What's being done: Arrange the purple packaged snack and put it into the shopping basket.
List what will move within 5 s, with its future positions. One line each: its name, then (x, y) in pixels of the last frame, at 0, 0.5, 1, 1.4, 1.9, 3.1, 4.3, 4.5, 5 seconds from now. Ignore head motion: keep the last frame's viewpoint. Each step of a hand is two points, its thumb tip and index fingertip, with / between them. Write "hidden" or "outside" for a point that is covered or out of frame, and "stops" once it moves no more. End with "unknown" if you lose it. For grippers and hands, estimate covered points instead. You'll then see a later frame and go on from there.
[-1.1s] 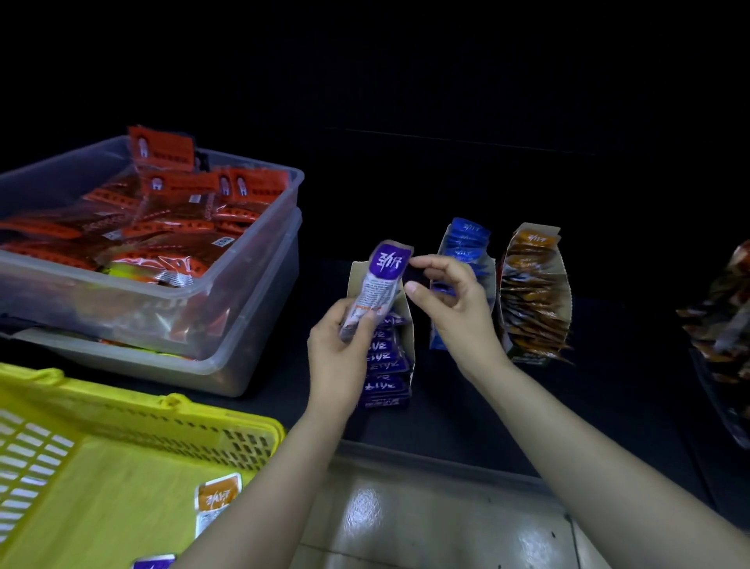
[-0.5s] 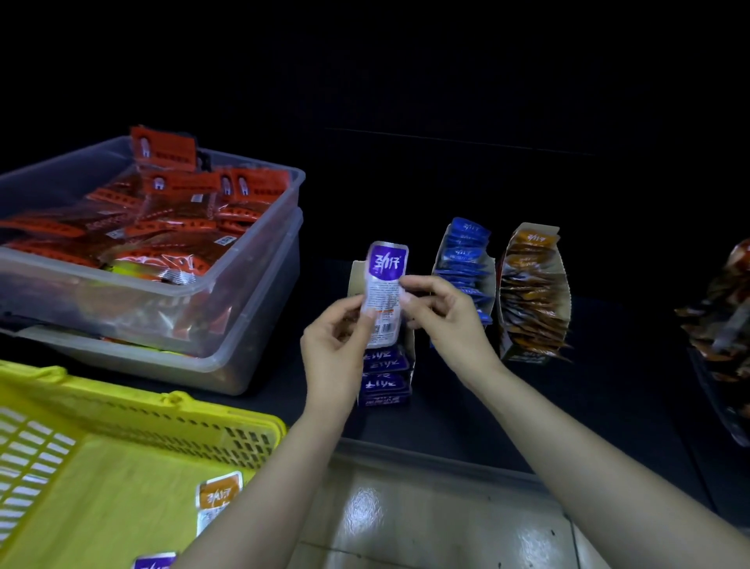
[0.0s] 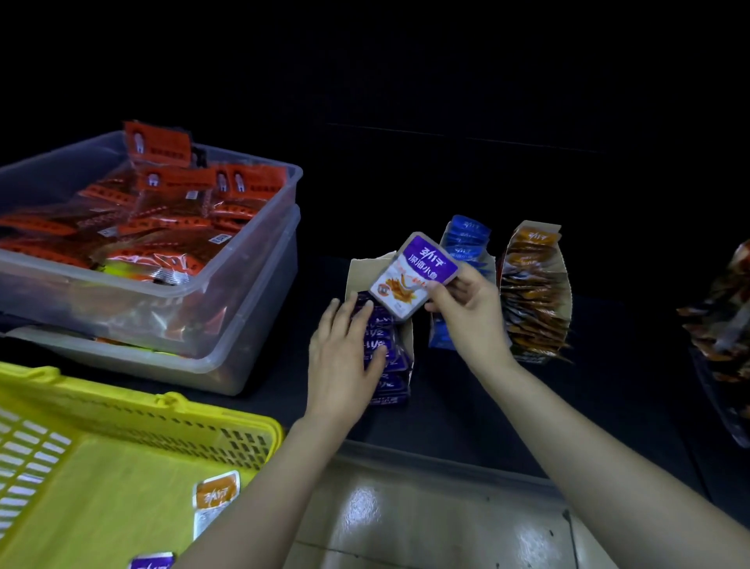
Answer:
purple and white snack packet: (412, 276) (383, 280) (379, 295) (376, 279) (404, 264) (398, 281) (374, 285) (374, 285) (389, 263)
cardboard box of purple snack packets: (381, 334) (381, 334) (381, 334) (381, 334) (381, 334) (381, 334) (381, 334) (377, 325) (389, 304)
left hand: (381, 344)/(369, 302) (374, 353)/(361, 308) (373, 345)/(363, 287) (375, 343)/(361, 290) (390, 328)/(371, 280) (386, 313)/(388, 289) (387, 349)/(350, 296) (413, 386)/(345, 310) (396, 366)/(360, 284)
right hand: (428, 281)/(425, 269) (402, 279)/(391, 274) (390, 295)/(381, 286) (399, 286)/(394, 273) (435, 259)/(438, 255) (407, 294)/(407, 270) (395, 284)/(396, 256) (390, 311)/(391, 278) (416, 323)/(427, 279)

